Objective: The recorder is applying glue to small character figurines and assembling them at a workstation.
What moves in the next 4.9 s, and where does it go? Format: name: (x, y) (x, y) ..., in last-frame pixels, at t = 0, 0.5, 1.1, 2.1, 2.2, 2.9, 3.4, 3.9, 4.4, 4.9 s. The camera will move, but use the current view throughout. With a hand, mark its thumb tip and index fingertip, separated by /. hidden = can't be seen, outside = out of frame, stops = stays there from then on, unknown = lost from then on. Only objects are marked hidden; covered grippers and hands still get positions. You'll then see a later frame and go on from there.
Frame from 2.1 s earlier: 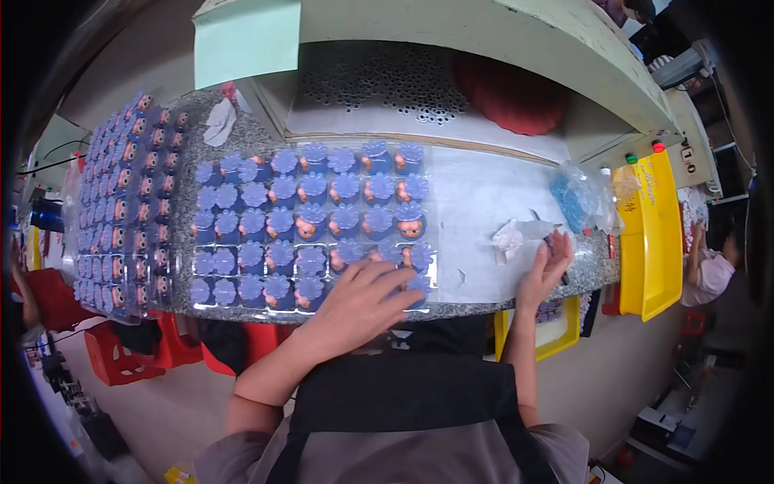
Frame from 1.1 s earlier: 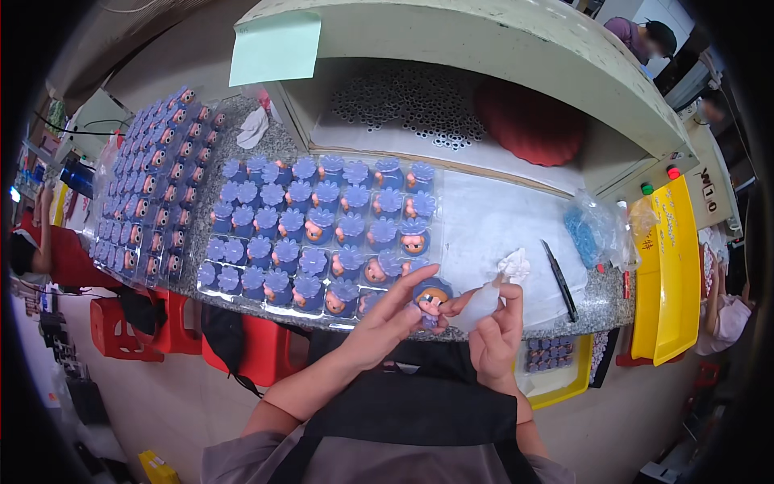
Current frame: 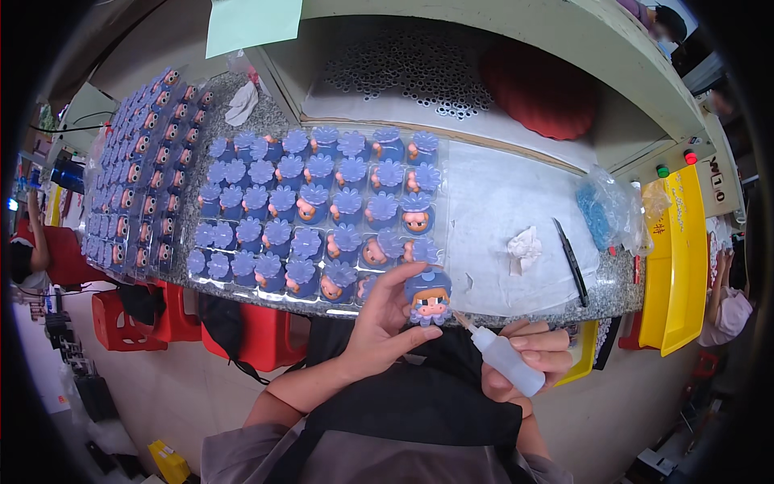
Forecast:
small translucent glue bottle: (507, 361) (502, 360) (497, 360) (488, 363) (489, 363) (482, 118) (504, 122) (522, 171) (513, 297) (475, 308)
purple hooded figurine: (430, 297) (429, 300) hidden (426, 301) (427, 300) (407, 288) (404, 283) (412, 286) (419, 282) (416, 292)
tiny white toy glasses: hidden hidden hidden hidden hidden hidden hidden (495, 176) (466, 284) (426, 312)
right hand: (479, 389)/(526, 356) (475, 389)/(521, 357) (469, 379)/(513, 359) (455, 384)/(507, 363) (458, 384)/(506, 362) (470, 119)/(480, 114) (482, 124)/(489, 127) (499, 175)/(496, 166) (471, 293)/(474, 278) (432, 318)/(442, 309)

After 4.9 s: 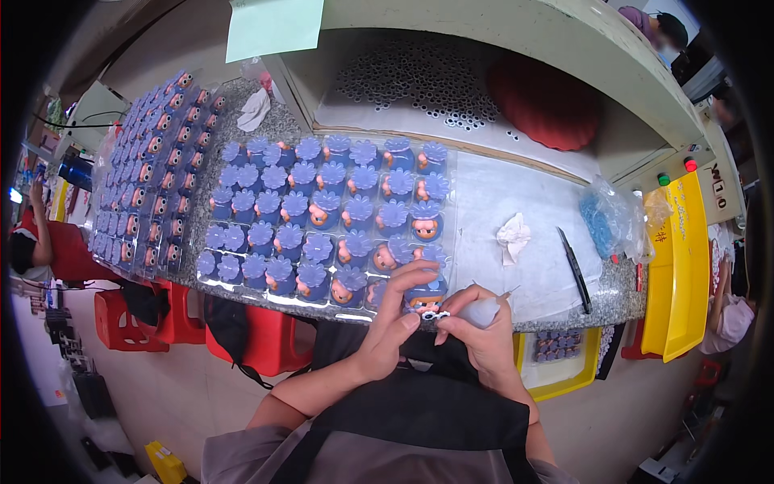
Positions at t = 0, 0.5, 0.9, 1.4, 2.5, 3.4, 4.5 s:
small translucent glue bottle: (481, 312) (476, 314) (473, 319) (473, 316) (539, 355) (501, 370) (506, 325)
left hand: (416, 318)/(428, 275) (419, 325)/(437, 288) (428, 329)/(433, 300) (423, 323)/(422, 294) (430, 318)/(416, 276) unknown
right hand: (440, 322)/(450, 314) (441, 322)/(446, 316) (438, 326)/(445, 321) (439, 322)/(447, 312) (541, 374)/(559, 341) (463, 395)/(515, 368) (475, 331)/(502, 309)

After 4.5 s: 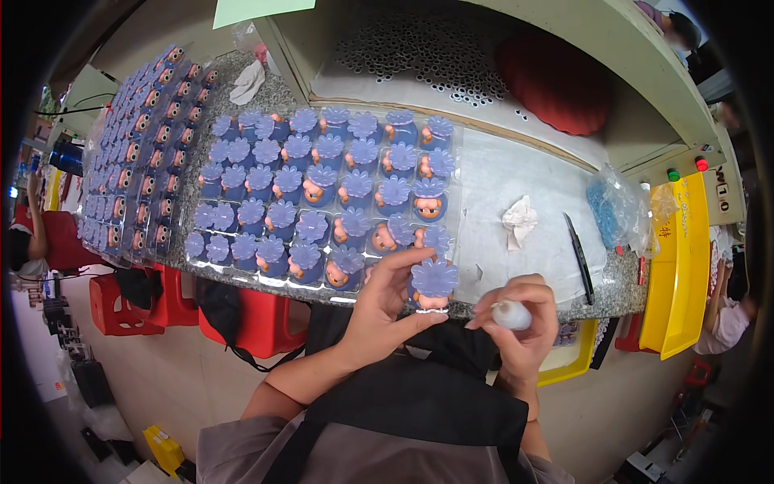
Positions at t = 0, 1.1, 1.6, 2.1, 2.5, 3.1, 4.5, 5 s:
small translucent glue bottle: (513, 316) (485, 333) (482, 311) (488, 308) (489, 309) (488, 312) (481, 313) (480, 307)
purple hooded figurine: (433, 284) (440, 288) (443, 289) (454, 283) (454, 285) (450, 291) (445, 294) (440, 289)
tiny white toy glasses: (432, 311) (437, 315) (438, 314) (446, 306) (446, 308) (444, 311) (443, 312) (438, 306)
left hand: (441, 322)/(431, 255) (439, 321)/(430, 258) (440, 319)/(439, 256) (433, 311)/(430, 293) (430, 311)/(432, 302) (436, 318)/(446, 277) (434, 317)/(440, 274) (426, 309)/(432, 268)
right hand: (480, 321)/(510, 299) (448, 318)/(461, 310) (455, 311)/(472, 278) (459, 310)/(465, 279) (460, 311)/(464, 283) (455, 317)/(459, 286) (444, 323)/(451, 281) (446, 316)/(457, 272)

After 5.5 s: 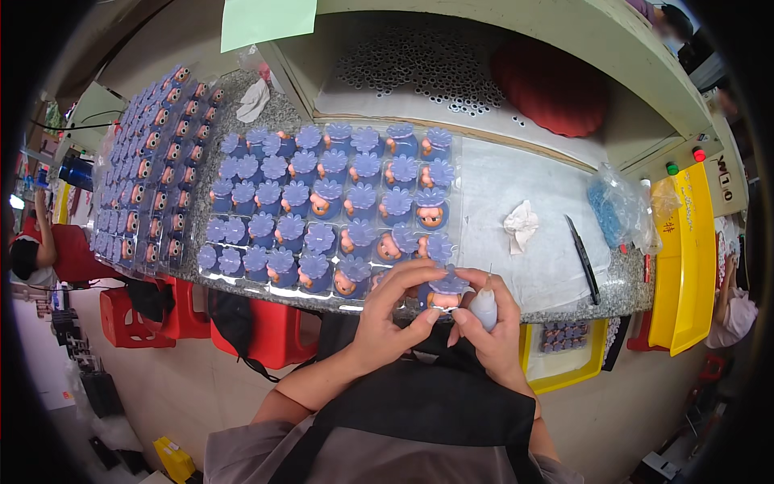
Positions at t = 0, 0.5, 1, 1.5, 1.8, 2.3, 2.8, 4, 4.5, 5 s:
small translucent glue bottle: (484, 309) (481, 310) (481, 310) (526, 295) (523, 300) (526, 304) (523, 300) (531, 369) (523, 368) (514, 368)
purple hooded figurine: (444, 292) (440, 293) (441, 293) (432, 285) (430, 287) (428, 289) (428, 289) hidden hidden hidden
purple hooded figurine: (435, 248) (435, 248) (435, 248) (435, 248) (435, 248) (434, 249) (432, 249) (442, 296) stops
left hand: (433, 313)/(436, 274) (428, 314)/(433, 274) (431, 314)/(432, 270) (423, 311)/(422, 288) (418, 309)/(425, 291) (425, 262)/(453, 260) (420, 267)/(456, 263) (450, 338)/(437, 261) stops
right hand: (453, 315)/(460, 277) (449, 318)/(455, 280) (449, 314)/(458, 277) (495, 293)/(510, 252) (499, 297)/(508, 264) (502, 300)/(507, 268) (516, 307)/(529, 277) (502, 403)/(553, 364) unknown

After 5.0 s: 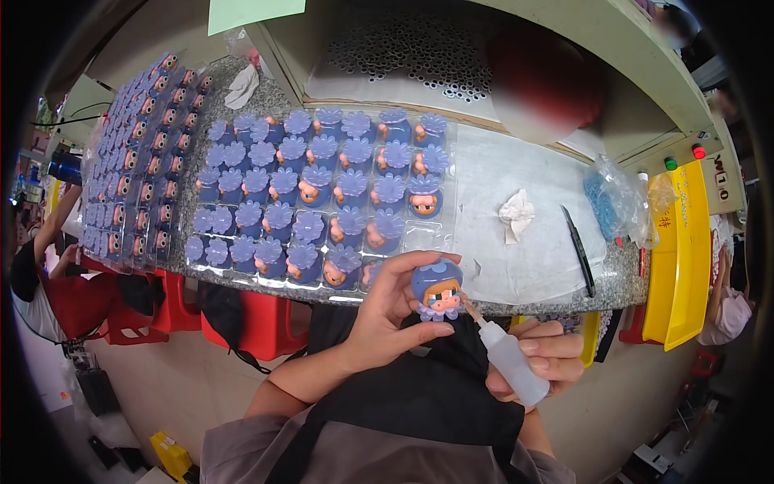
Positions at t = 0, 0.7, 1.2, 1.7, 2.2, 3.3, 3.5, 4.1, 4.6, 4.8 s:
small translucent glue bottle: (513, 364) (501, 369) (555, 186) (520, 110) (546, 246) (478, 299) (476, 301) stops
purple hooded figurine: (437, 289) (415, 272) (399, 260) (398, 260) (412, 265) (410, 286) stops
tiny white toy glasses: hidden hidden hidden hidden (493, 241) (422, 305) (419, 309) stops
right hand: (476, 392)/(533, 365) (459, 396)/(520, 375) (539, 194)/(557, 176) (525, 119)/(526, 110) (501, 240)/(508, 229) (437, 305)/(444, 300) (435, 308)/(440, 303) (430, 313)/(437, 307) unknown

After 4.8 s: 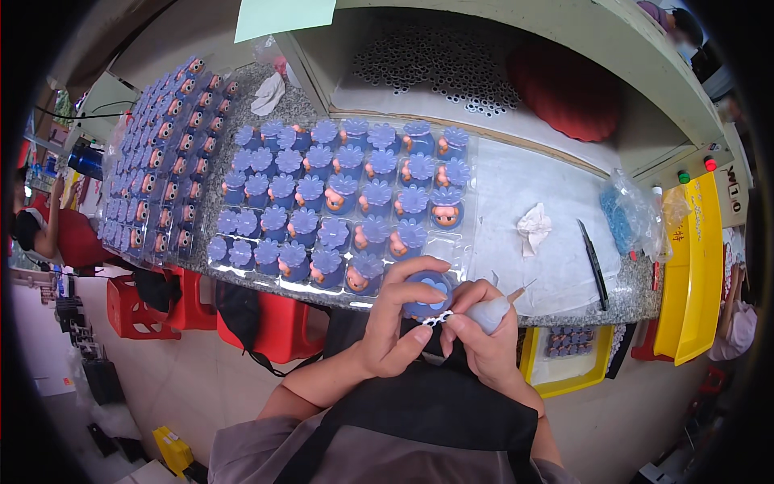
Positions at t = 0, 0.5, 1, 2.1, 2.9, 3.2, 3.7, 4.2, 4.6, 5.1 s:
small translucent glue bottle: (490, 313) (486, 317) (480, 313) (522, 311) (571, 342) (516, 375) (509, 371) (501, 378) (522, 320) (493, 333)
purple hooded figurine: (428, 296) (423, 299) (423, 299) (444, 285) stops
tiny white toy glasses: (438, 318) (435, 321) (432, 321) (452, 306) (433, 310) (434, 312) (434, 312) (435, 314) stops
left hand: (426, 331)/(434, 291) (428, 329)/(427, 300) (425, 329)/(430, 299) (445, 316)/(439, 259) (439, 308)/(425, 262) (439, 306)/(427, 268) (438, 307)/(426, 269) (440, 309)/(428, 271) (447, 320)/(430, 249) (447, 321)/(432, 251)
right hand: (449, 319)/(456, 314) (449, 322)/(454, 318) (445, 321)/(450, 317) (488, 315)/(505, 282) (570, 367)/(586, 326) (489, 397)/(540, 371) (472, 386)/(524, 368) (460, 400)/(514, 378) (490, 325)/(526, 311) (455, 314)/(465, 310)

